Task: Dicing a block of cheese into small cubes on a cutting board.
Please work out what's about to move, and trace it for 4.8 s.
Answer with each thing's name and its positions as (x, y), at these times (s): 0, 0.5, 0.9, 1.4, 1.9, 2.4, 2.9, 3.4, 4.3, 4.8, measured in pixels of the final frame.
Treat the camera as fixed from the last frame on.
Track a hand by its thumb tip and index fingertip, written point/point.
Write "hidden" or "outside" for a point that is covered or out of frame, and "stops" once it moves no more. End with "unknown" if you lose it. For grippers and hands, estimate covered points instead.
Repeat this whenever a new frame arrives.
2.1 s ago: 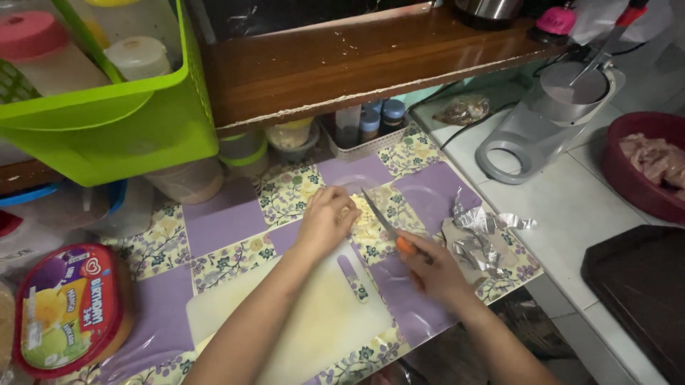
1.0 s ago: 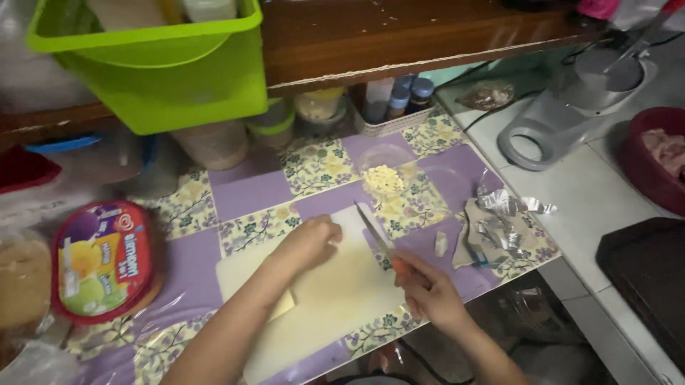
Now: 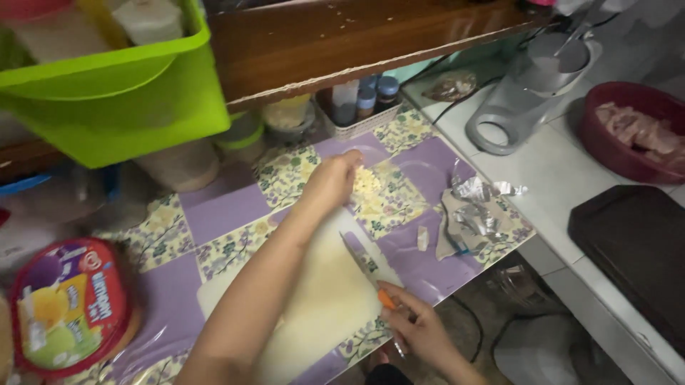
orange-handled knife: (376, 284) (379, 277) (346, 295) (327, 307) (326, 311) (320, 313) (317, 312) (318, 308) (320, 303) (320, 312)
block of cheese: (266, 321) (266, 321) (265, 316) (279, 293) (281, 293) (281, 298) (280, 299) stops
left hand: (352, 171)/(360, 163) (342, 187)/(349, 166) (267, 341)/(266, 284) (290, 314)/(272, 265) (272, 298)/(276, 255) (266, 299)/(280, 265) (270, 295)/(279, 265) (272, 293)/(280, 264) (274, 282)/(284, 269) (280, 296)/(295, 277)
right hand: (384, 315)/(380, 286) (389, 306)/(381, 278) (361, 324)/(351, 294) (341, 338)/(334, 310) (344, 346)/(334, 317) (338, 348)/(325, 313) (337, 346)/(323, 311) (344, 349)/(328, 311) (347, 357)/(334, 309) (331, 337)/(324, 307)

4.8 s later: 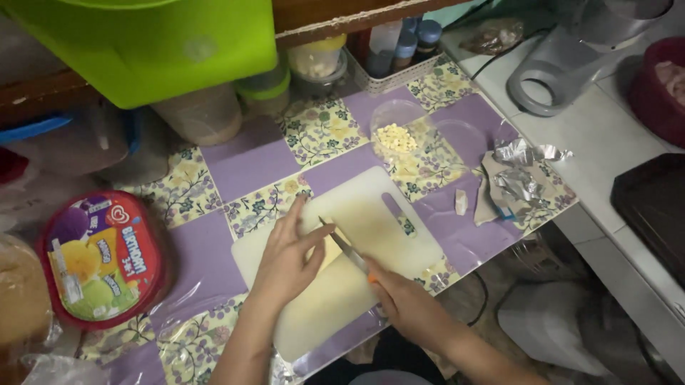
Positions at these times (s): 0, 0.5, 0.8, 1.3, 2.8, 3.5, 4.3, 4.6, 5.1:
orange-handled knife: (361, 264) (371, 257) (375, 251) (370, 247) (366, 250) (359, 252) (375, 252) (378, 254) (415, 235)
bunch of cheese strips: hidden (345, 230) (345, 230) (345, 230) (345, 230) (345, 230) (344, 220) (344, 227) (365, 205)
left hand: (320, 248)/(333, 229) (332, 237)/(333, 207) (324, 233)/(328, 213) (330, 228)/(331, 212) (329, 229)/(327, 212) (325, 226)/(326, 218) (337, 211)/(347, 194) (347, 218)/(351, 206) (365, 211)/(372, 203)
right hand: (374, 288)/(364, 260) (392, 294)/(379, 260) (398, 286)/(383, 252) (391, 277)/(377, 247) (379, 274)/(369, 247) (380, 293)/(366, 249) (390, 264)/(371, 254) (393, 268)/(377, 244) (423, 249)/(412, 227)

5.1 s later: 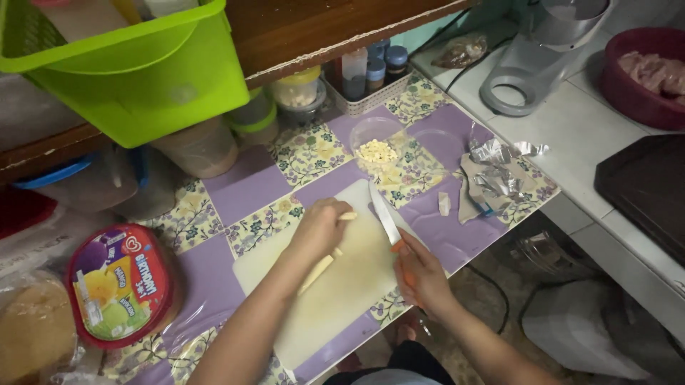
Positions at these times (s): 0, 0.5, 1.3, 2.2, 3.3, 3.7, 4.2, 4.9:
orange-handled knife: (395, 238) (393, 240) (396, 240) (378, 244) (334, 266) (330, 269) (323, 269) (336, 275)
block of cheese: (311, 268) (311, 268) (311, 268) (311, 268) (298, 269) (297, 271) (292, 268) (303, 273)
left hand: (345, 221)/(352, 214) (328, 248)/(333, 241) (346, 226)/(346, 226) (332, 230)/(328, 204) (276, 256)/(298, 234) (277, 257)/(299, 239) (305, 284)/(295, 223) (333, 281)/(323, 251)
right hand: (403, 250)/(393, 232) (405, 254)/(396, 231) (408, 253)/(398, 230) (387, 269)/(384, 247) (359, 304)/(345, 265) (355, 316)/(342, 267) (340, 299)/(327, 269) (358, 302)/(343, 274)

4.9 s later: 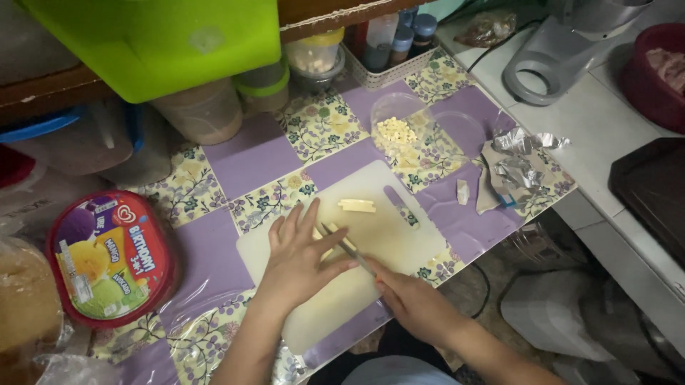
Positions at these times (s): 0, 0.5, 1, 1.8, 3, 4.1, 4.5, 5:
orange-handled knife: (359, 259) (366, 261) (375, 258) (367, 260) (371, 248) (359, 255) stops
left hand: (358, 266)/(345, 233) (360, 263)/(346, 233) (339, 237)/(333, 221) (337, 237)/(336, 221) (337, 251)/(332, 251) (326, 241)/(324, 234) (332, 250)/(327, 251) (338, 260)/(341, 247)
right hand: (381, 289)/(365, 258) (386, 283)/(368, 258) (391, 290)/(384, 256) (387, 306)/(373, 258) (389, 289)/(377, 249) (389, 305)/(367, 259) (383, 295)/(368, 256) (381, 287)/(369, 251)

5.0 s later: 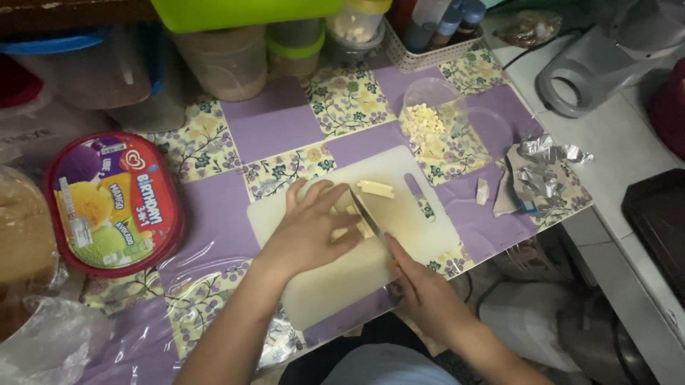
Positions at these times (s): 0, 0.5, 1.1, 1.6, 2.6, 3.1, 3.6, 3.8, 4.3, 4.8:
orange-handled knife: (381, 237) (379, 241) (377, 245) (376, 243) (369, 246) (391, 256) (393, 256) (398, 258) (429, 245) (426, 248)
thin cheese strips: (361, 224) (361, 224) (361, 224) (361, 224) (361, 224) (365, 212) (361, 208) (363, 210) (377, 211) (376, 210)
left hand: (357, 241)/(360, 227) (335, 222)/(350, 202) (344, 233)/(348, 225) (344, 226)/(347, 219) (346, 219)/(342, 224) (362, 200)/(341, 170) (366, 213)/(368, 195) (366, 213)/(368, 203) (368, 214)/(377, 202) (367, 214)/(374, 201)
right hand: (396, 274)/(387, 237) (394, 289)/(387, 244) (395, 298)/(382, 250) (393, 285)/(383, 244) (385, 297)/(372, 249) (401, 271)/(387, 233) (406, 272)/(393, 236) (409, 273)/(395, 239) (439, 259)/(433, 224) (434, 264)/(429, 231)

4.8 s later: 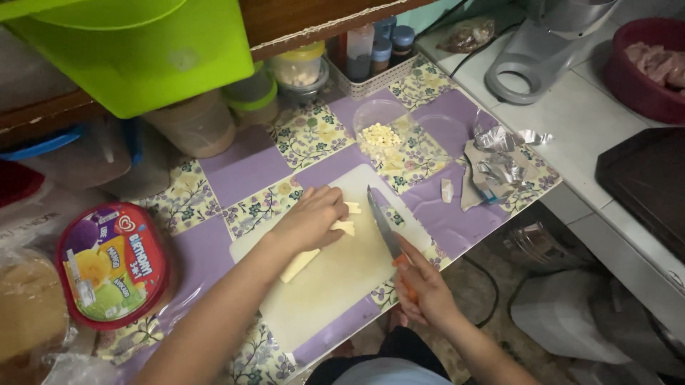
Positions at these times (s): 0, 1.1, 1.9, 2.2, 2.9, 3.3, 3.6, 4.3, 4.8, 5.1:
orange-handled knife: (396, 253) (388, 245) (367, 243) (381, 233) (375, 246) (378, 252) (376, 247) (372, 248) (381, 244) (378, 248)
bunch of cheese strips: (347, 209) (350, 221) (338, 221) (339, 221) (344, 223) (345, 227) (344, 227) (341, 220) (348, 223) (351, 228)
left hand: (336, 232)/(341, 219) (349, 237)/(352, 209) (338, 234)/(335, 211) (350, 241)/(337, 210) (351, 236)/(346, 205) (350, 242)/(343, 216) (347, 237)/(344, 220) (338, 229)/(340, 220) (353, 230)/(345, 216) (349, 241)/(343, 211)
right hand: (404, 267)/(397, 236) (391, 278)/(389, 243) (374, 274)/(366, 239) (390, 262)/(380, 229) (383, 277)/(378, 242) (388, 284)/(378, 248) (390, 276)/(378, 245) (381, 279)/(372, 246) (391, 274)/(384, 241) (385, 277)/(377, 244)

